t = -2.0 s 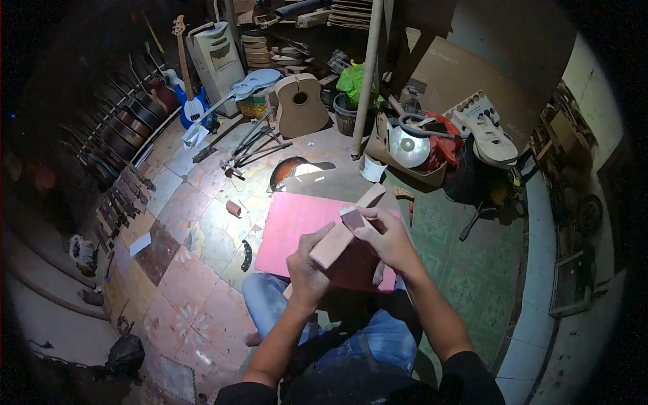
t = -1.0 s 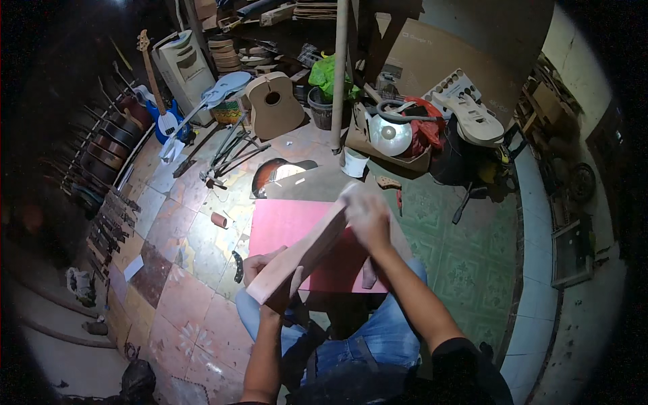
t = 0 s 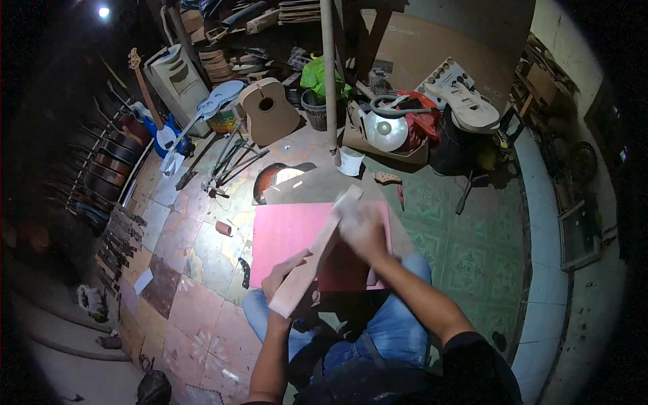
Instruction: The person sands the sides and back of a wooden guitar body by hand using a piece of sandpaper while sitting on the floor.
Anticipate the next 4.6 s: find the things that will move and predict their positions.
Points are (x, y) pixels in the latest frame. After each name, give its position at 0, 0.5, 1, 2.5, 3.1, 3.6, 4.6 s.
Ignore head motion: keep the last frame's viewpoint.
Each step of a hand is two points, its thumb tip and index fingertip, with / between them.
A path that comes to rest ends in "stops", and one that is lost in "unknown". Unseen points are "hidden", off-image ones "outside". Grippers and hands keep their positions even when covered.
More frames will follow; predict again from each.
unfinished wooden guitar body: (316, 253) (309, 261) (304, 255) (315, 239) (302, 256) (291, 233) (279, 232)
sandpaper-wrapped sanding block: (345, 206) (367, 196) (305, 245) (311, 261) (313, 224) (345, 189) (331, 211)
left hand: (318, 277)/(302, 254) (295, 291)/(283, 269) (303, 275)/(276, 253) (302, 256)/(298, 226) (319, 277)/(282, 255) (262, 239)/(245, 223) (244, 205)/(224, 205)
right hand: (346, 222)/(347, 208) (363, 204)/(367, 198) (308, 267)/(313, 244) (313, 287)/(322, 259) (318, 241)/(320, 224) (347, 197)/(349, 179) (332, 226)/(338, 205)

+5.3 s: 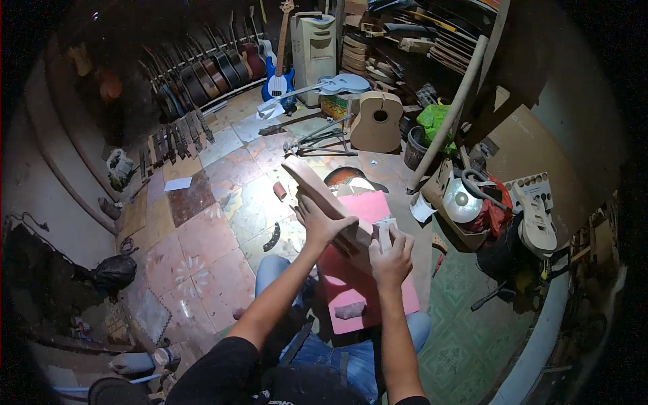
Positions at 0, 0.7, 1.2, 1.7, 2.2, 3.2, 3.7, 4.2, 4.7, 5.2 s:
unfinished wooden guitar body: (336, 215) (336, 220) (338, 221) (373, 253) (383, 260) (380, 262) (381, 270) (378, 277) (386, 278) (379, 262)
sandpaper-wrapped sanding block: (385, 233) (380, 231) (392, 244) (406, 273) (394, 293) (395, 294) (409, 288) (400, 282) (411, 267) (418, 265)
left hand: (348, 216)/(299, 190) (330, 197)/(301, 188) (296, 161)/(299, 160) (372, 259)/(373, 232) (386, 266)/(387, 247) (385, 268)/(381, 248) (385, 278)/(380, 253) (384, 287)/(385, 268) (396, 279)/(397, 259) (416, 275)/(416, 256)
right hand: (376, 243)/(393, 229) (371, 242)/(387, 228) (382, 254)/(398, 241) (415, 278)/(411, 261) (414, 283)/(397, 274) (412, 291)/(397, 272) (414, 283)/(413, 272) (395, 292)/(403, 274) (397, 292)/(412, 268) (409, 290)/(423, 263)

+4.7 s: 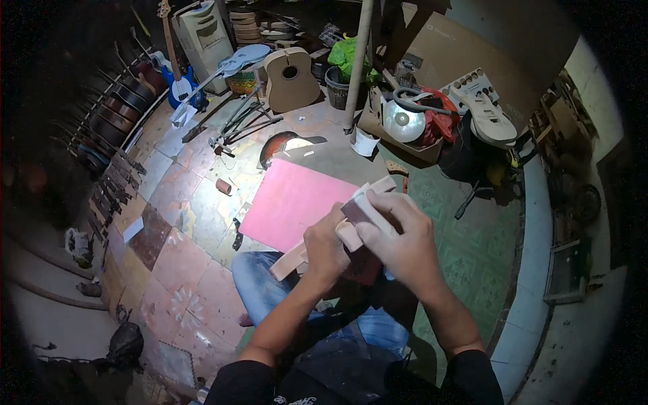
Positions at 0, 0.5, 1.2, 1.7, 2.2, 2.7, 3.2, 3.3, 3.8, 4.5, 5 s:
unfinished wooden guitar body: (347, 233) (333, 220) (336, 218) (338, 216) (349, 222) (335, 210) (330, 193) (339, 196) (338, 191) (323, 204) (328, 203)
sandpaper-wrapped sanding block: (364, 215) (370, 211) (360, 230) (364, 218) (378, 204) (359, 198) (344, 193) (366, 181) (367, 174) (344, 201) (349, 194)
left hand: (358, 229)/(350, 209) (376, 217)/(368, 197) (367, 229)/(360, 208) (362, 227)/(356, 208) (359, 226)/(349, 202) (349, 213)/(338, 192) (349, 202)/(338, 185) (347, 198)/(338, 179) (346, 196)/(335, 177) (328, 207)/(324, 188) (342, 208)/(334, 187)
right hand: (361, 247)/(365, 215) (373, 239)/(374, 208) (367, 248)/(373, 215) (369, 239)/(374, 210) (367, 230)/(376, 205) (354, 220)/(363, 200) (342, 217)/(364, 190) (349, 206)/(371, 181) (355, 192)/(368, 175) (350, 207)/(358, 185) (354, 219)/(353, 191)

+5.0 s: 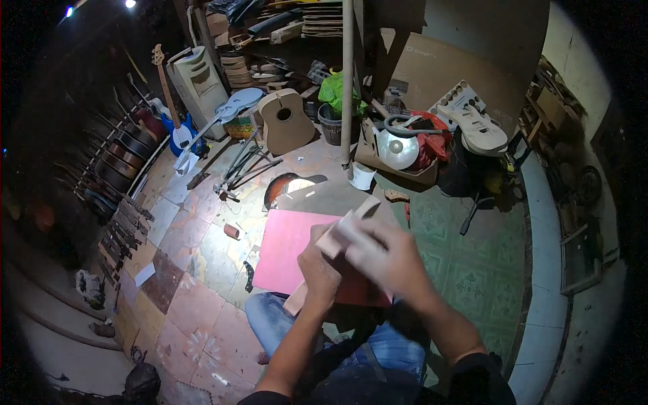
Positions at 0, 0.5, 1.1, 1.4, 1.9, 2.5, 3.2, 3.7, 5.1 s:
unfinished wooden guitar body: (333, 241) (347, 243) (310, 280) (308, 279) (317, 271) (346, 222) (340, 233) (338, 239) (345, 263)
sandpaper-wrapped sanding block: (349, 233) (355, 218) (353, 226) (347, 223) (341, 198) (402, 205) (368, 216) (370, 225) (369, 243)
left hand: (346, 244)/(337, 226) (358, 241)/(348, 229) (361, 231)/(353, 214) (357, 223)/(350, 210) (350, 223)/(349, 220) (359, 217)/(341, 204) (322, 221)/(339, 210) (346, 245)/(334, 214) (359, 286)/(338, 254)
right hand: (356, 255)/(354, 229) (357, 248)/(355, 213) (358, 255)/(348, 227) (354, 245)/(341, 219) (354, 227)/(342, 205) (400, 223)/(402, 192) (372, 228)/(369, 203) (373, 237)/(368, 213) (364, 263)/(367, 239)

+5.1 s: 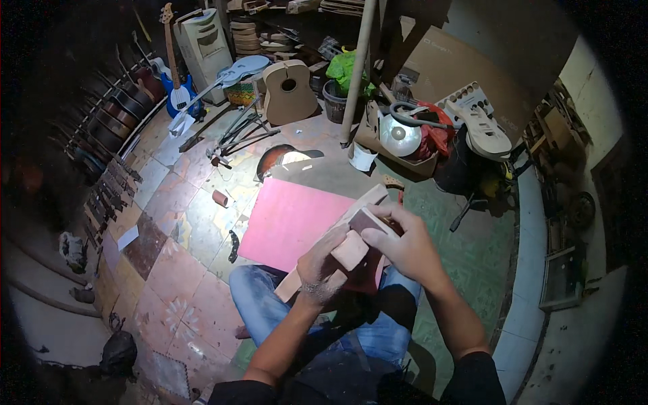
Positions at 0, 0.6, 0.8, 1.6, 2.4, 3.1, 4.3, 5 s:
unfinished wooden guitar body: (342, 243) (333, 249) (327, 253) (318, 245) (316, 242) (318, 232) (337, 220) (339, 227)
sandpaper-wrapped sanding block: (371, 225) (358, 240) (348, 247) (376, 199) (329, 222) (314, 240) (327, 240) (349, 237)
left hand: (354, 269)/(335, 233) (345, 291)/(322, 265) (339, 288)/(310, 270) (315, 274)/(292, 258) (307, 272)/(291, 236) (306, 270)/(287, 231) (310, 240)/(322, 202) (340, 255)/(332, 209)
right hand: (364, 245)/(368, 221) (350, 262)/(354, 239) (343, 258)/(345, 238) (359, 218)/(366, 202) (327, 236)/(333, 217) (317, 253)/(324, 230) (337, 257)/(345, 232) (358, 262)/(358, 234)

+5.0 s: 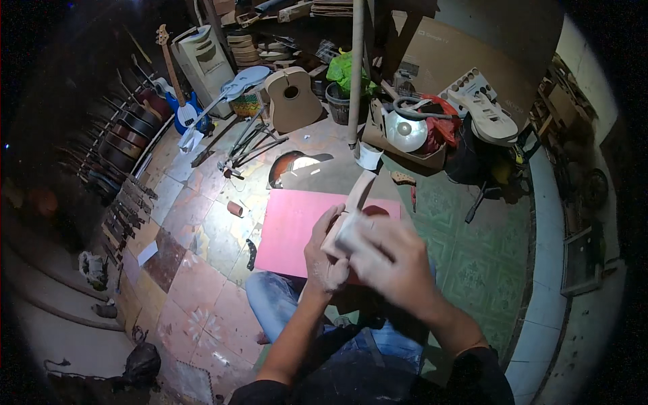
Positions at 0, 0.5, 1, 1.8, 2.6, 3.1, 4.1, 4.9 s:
unfinished wooden guitar body: (342, 225) (344, 230) (341, 225) (337, 215) (314, 245) (320, 244) (328, 249) (328, 246)
sandpaper-wrapped sanding block: (350, 234) (363, 223) (363, 212) (342, 232) (339, 217) (345, 214) (361, 215) (373, 201)
left hand: (343, 252)/(336, 208) (363, 243)/(343, 213) (358, 235)/(337, 207) (350, 232)/(330, 203) (307, 267)/(295, 248) (314, 265)/(309, 252) (321, 280)/(310, 266) (324, 274)/(312, 259)
right hand: (360, 258)/(359, 230) (365, 257)/(366, 227) (357, 246)/(367, 218) (348, 240)/(360, 215) (346, 218)/(347, 204) (350, 224)/(348, 209) (363, 227)/(363, 209) (371, 213)/(371, 199)

